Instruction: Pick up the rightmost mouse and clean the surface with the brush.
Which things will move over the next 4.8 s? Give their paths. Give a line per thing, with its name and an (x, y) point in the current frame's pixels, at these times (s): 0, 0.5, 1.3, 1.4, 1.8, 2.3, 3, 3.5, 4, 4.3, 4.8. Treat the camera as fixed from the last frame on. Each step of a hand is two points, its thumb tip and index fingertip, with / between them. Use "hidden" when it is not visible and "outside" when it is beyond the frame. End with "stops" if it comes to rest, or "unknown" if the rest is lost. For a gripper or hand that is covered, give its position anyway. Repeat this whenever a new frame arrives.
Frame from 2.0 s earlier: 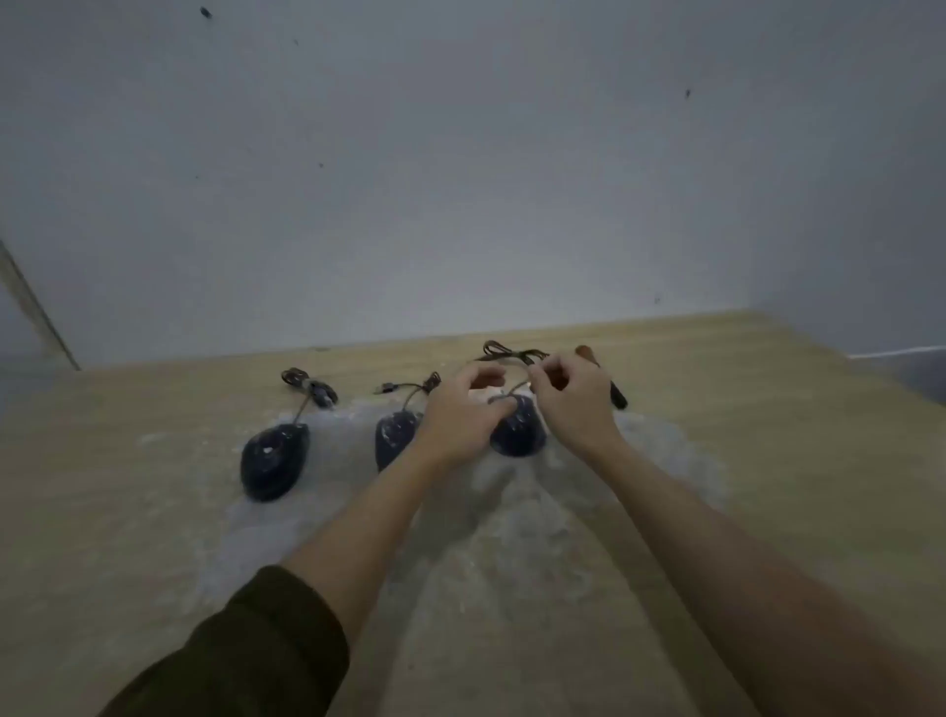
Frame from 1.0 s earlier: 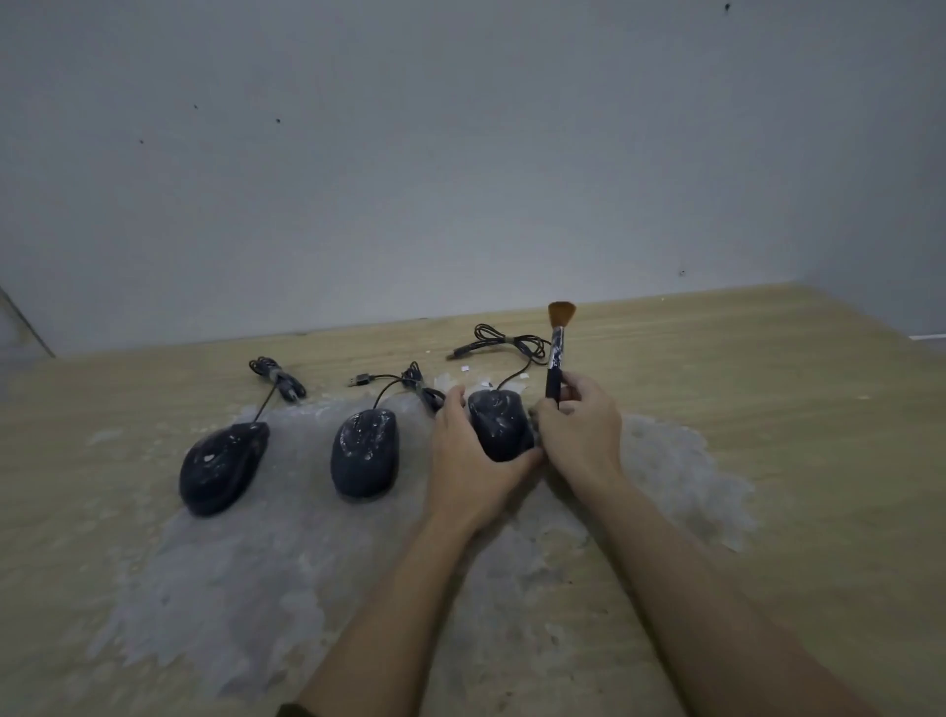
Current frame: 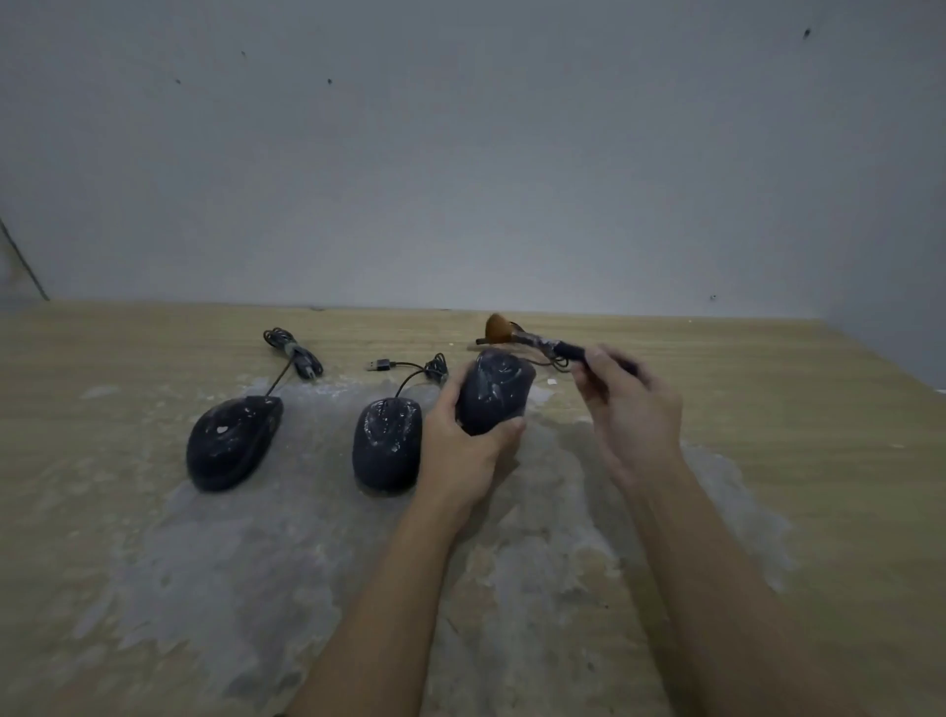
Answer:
black wired mouse: (494, 390) (474, 366) (479, 359) (478, 360) (477, 360) (468, 343) (474, 360) (466, 352) (461, 344) stops
black-handled brush with orange bristles: (565, 350) (560, 277) (568, 274) (553, 288) (552, 287) (581, 284) (575, 290) (565, 297) (572, 297) (551, 305) (535, 320)
left hand: (528, 419)/(484, 349) (496, 406)/(470, 330) (500, 402)/(478, 323) (501, 400)/(477, 322) (501, 397)/(474, 322) (504, 377)/(468, 305) (494, 409)/(474, 321) (487, 393)/(465, 325) (486, 372)/(475, 328) (479, 364)/(471, 323) (477, 353)/(478, 319)
right hand: (585, 354)/(591, 349) (555, 265)/(585, 249) (569, 262)/(576, 263) (557, 269)/(566, 271) (557, 267)/(563, 269) (580, 260)/(589, 266) (575, 267)/(580, 272) (566, 272)/(571, 278) (573, 273)/(579, 278) (553, 287)/(557, 292) (532, 304)/(536, 307)

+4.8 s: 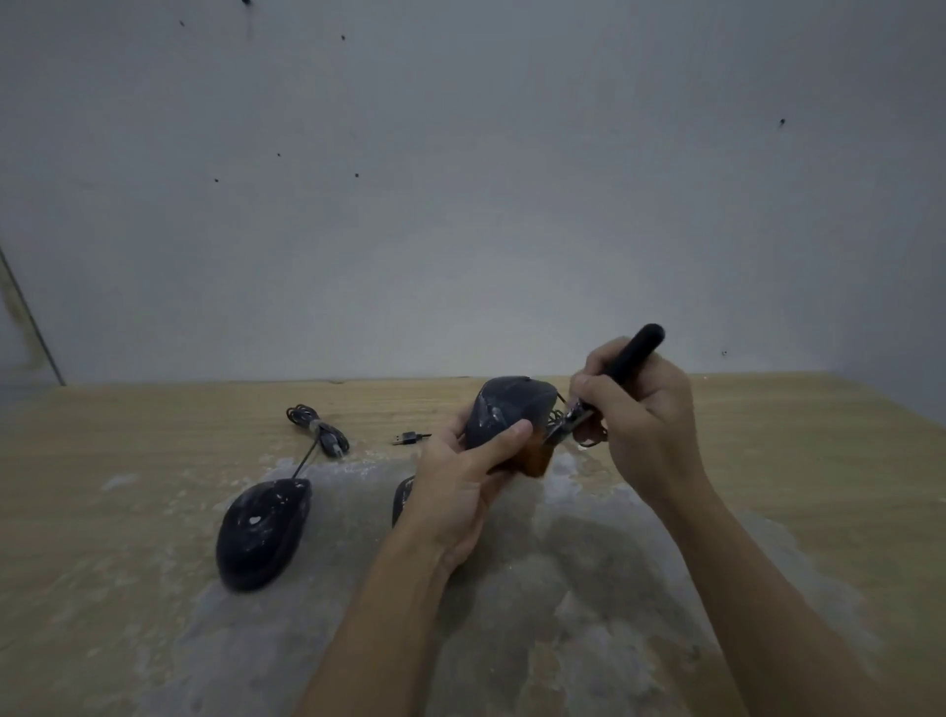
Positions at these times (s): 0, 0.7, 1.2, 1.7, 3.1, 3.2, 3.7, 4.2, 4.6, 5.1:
black wired mouse: (508, 414) (502, 408) (523, 423) (519, 423) (518, 436) (516, 437) (525, 444) (530, 448) (524, 444) (519, 447)
black-handled brush with orange bristles: (593, 396) (617, 372) (622, 382) (637, 355) (601, 361) (595, 364) (619, 359) (624, 364) (624, 358) (591, 383)
left hand: (529, 429)/(518, 391) (526, 439)/(495, 386) (561, 470)/(527, 384) (549, 476)/(524, 383) (524, 477)/(531, 384) (522, 479)/(531, 388) (516, 480)/(536, 391) (512, 482)/(538, 392) (516, 485)/(533, 392) (520, 485)/(531, 394)
right hand: (579, 378)/(585, 381) (609, 347)/(614, 356) (611, 357)/(616, 363) (627, 325)/(632, 336) (585, 336)/(590, 345) (577, 344)/(582, 354) (599, 336)/(602, 353) (610, 336)/(612, 353) (610, 333)/(610, 350) (569, 359)/(572, 374)

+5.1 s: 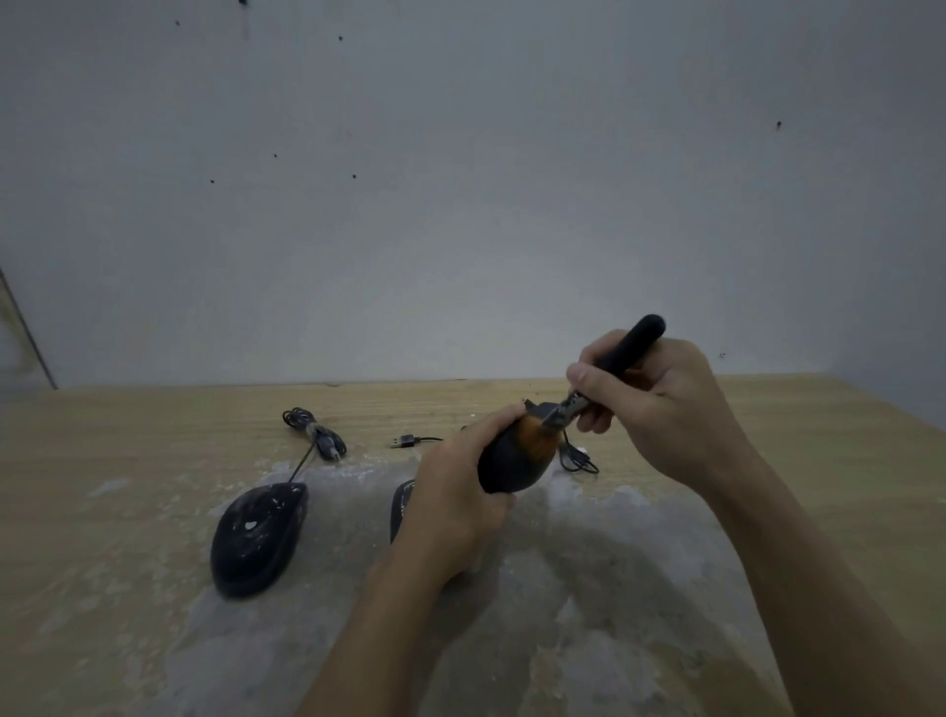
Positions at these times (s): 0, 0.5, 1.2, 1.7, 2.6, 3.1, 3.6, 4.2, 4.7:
black wired mouse: (519, 449) (525, 441) (531, 437) (522, 438) (516, 425) (541, 412) (544, 444) (521, 426) (499, 411)
black-handled brush with orange bristles: (593, 384) (591, 375) (670, 334) (594, 380) (622, 433) (598, 440) (598, 441) (613, 346) (606, 401)
left hand: (520, 488)/(531, 395) (525, 477)/(534, 391) (514, 476)/(531, 388) (515, 481)/(528, 396) (526, 474)/(514, 381) (502, 403)/(514, 376) (529, 405)/(551, 416) (498, 391)/(525, 406) (478, 381)/(499, 391)
right hand: (570, 359)/(573, 375) (577, 331)/(585, 361) (651, 292)/(648, 323) (569, 343)/(580, 368) (589, 377)/(591, 409) (566, 384)/(545, 396) (549, 379)/(536, 412) (593, 305)/(580, 339) (567, 374)/(576, 399)

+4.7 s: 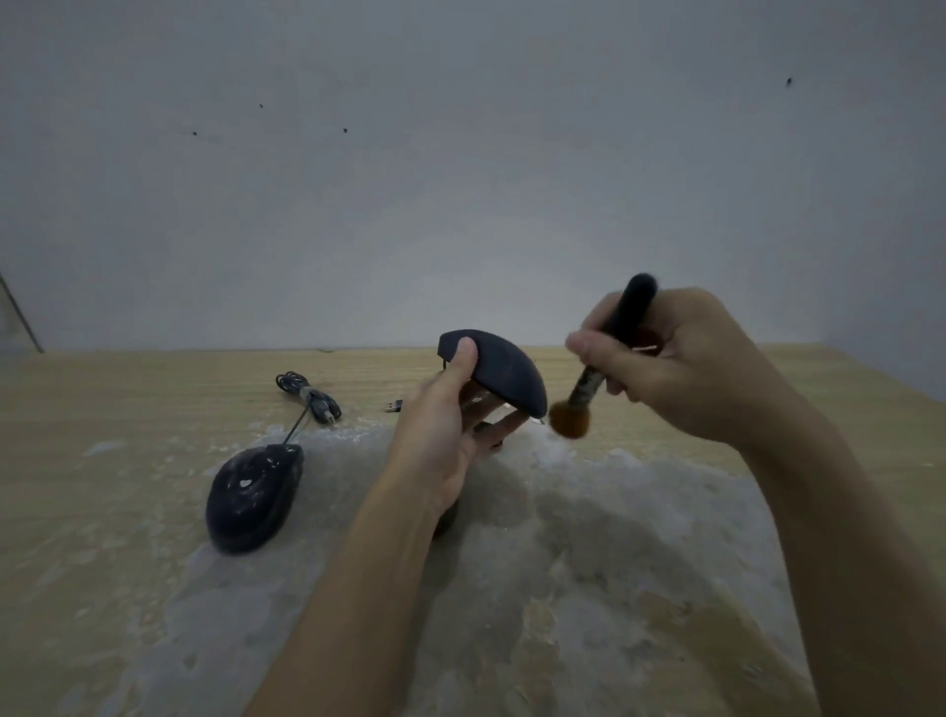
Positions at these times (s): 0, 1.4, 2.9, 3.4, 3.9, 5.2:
black wired mouse: (495, 371) (509, 390) (488, 399) (489, 396) (491, 397) (485, 404)
black-handled brush with orange bristles: (605, 356) (598, 352) (607, 308) (574, 356) (638, 299) (543, 330)
left hand: (475, 340)/(496, 351) (492, 356)/(496, 353) (450, 347)/(511, 355) (440, 344)/(499, 353) (459, 342)/(507, 344) (460, 339)/(513, 347)
right hand: (565, 328)/(575, 355) (563, 329)/(572, 356) (580, 280)/(578, 301) (545, 323)/(542, 347) (608, 265)/(608, 288) (520, 317)/(509, 330)

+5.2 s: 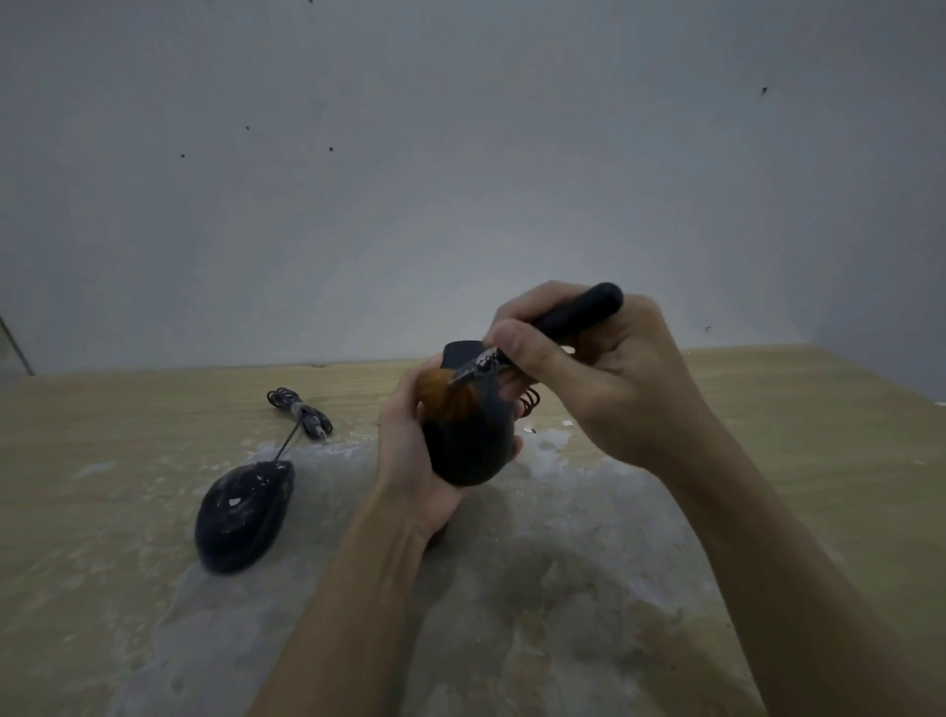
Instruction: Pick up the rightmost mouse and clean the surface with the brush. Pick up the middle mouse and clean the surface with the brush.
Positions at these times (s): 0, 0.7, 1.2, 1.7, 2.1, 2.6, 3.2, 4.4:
black wired mouse: (469, 417) (497, 428) (536, 460) (560, 506) (584, 509) (592, 497) (490, 549) (490, 549)
black wired mouse: (387, 485) (387, 485) (387, 485) (387, 485) (387, 485) (387, 485) (387, 485) (338, 503)
black-handled brush with orange bristles: (520, 343) (579, 372) (572, 413) (600, 433) (597, 416) (609, 396) (503, 402) (446, 448)
left hand: (444, 353)/(498, 359) (482, 358)/(544, 385) (533, 398)/(536, 392) (608, 486)/(542, 410) (622, 530)/(549, 402) (616, 492)/(569, 439) (435, 499)/(375, 426) (413, 514)/(348, 426)
right hand: (497, 331)/(487, 344) (556, 330)/(554, 378) (540, 363)/(527, 373) (563, 399)/(546, 385) (576, 409)/(554, 390) (587, 389)/(571, 376) (487, 380)/(492, 392) (441, 430)/(445, 426)

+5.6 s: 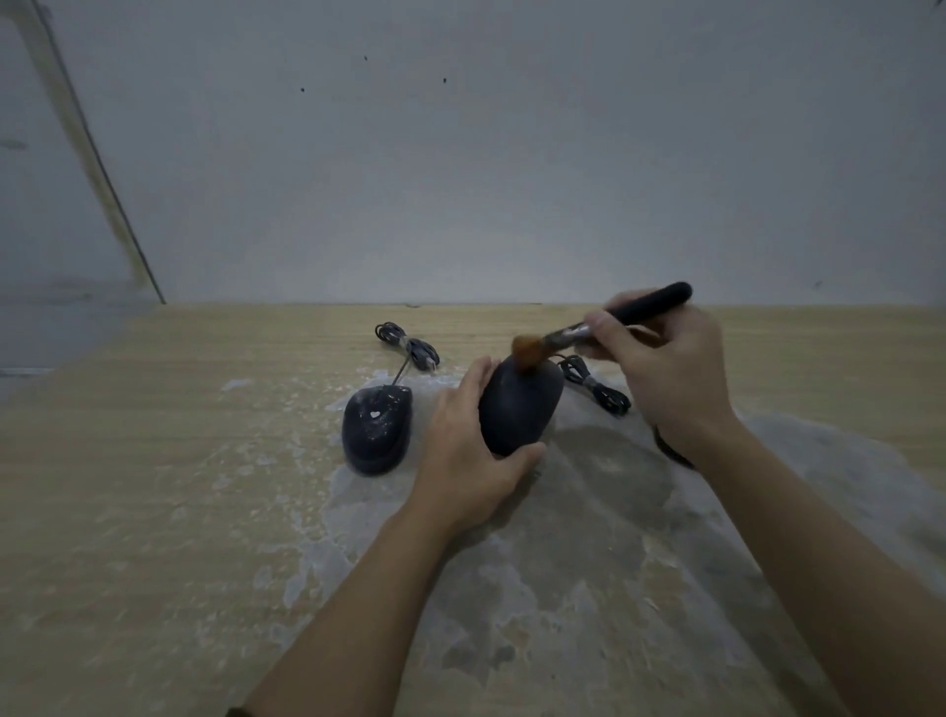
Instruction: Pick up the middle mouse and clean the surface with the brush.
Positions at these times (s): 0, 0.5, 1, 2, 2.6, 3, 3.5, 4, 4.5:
black wired mouse: (519, 405) (521, 402) (512, 381) (525, 392) (514, 383) (513, 382) (525, 381) (502, 374) (493, 372)
black-handled brush with orange bristles: (602, 322) (625, 322) (599, 386) (575, 317) (573, 327) (573, 356) (588, 306) (565, 326) (570, 320)
left hand: (548, 443)/(490, 349) (551, 447)/(494, 347) (552, 422)/(485, 334) (532, 420)/(510, 357) (520, 416)/(497, 348) (520, 410)/(501, 342) (525, 416)/(504, 343) (510, 405)/(485, 337) (514, 396)/(471, 320)
right hand: (589, 315)/(594, 314) (606, 311)/(607, 315) (571, 339)/(557, 359) (552, 300)/(545, 314) (548, 314)/(544, 326) (551, 330)/(548, 351) (571, 290)/(562, 297) (537, 316)/(532, 324) (541, 311)/(533, 320)

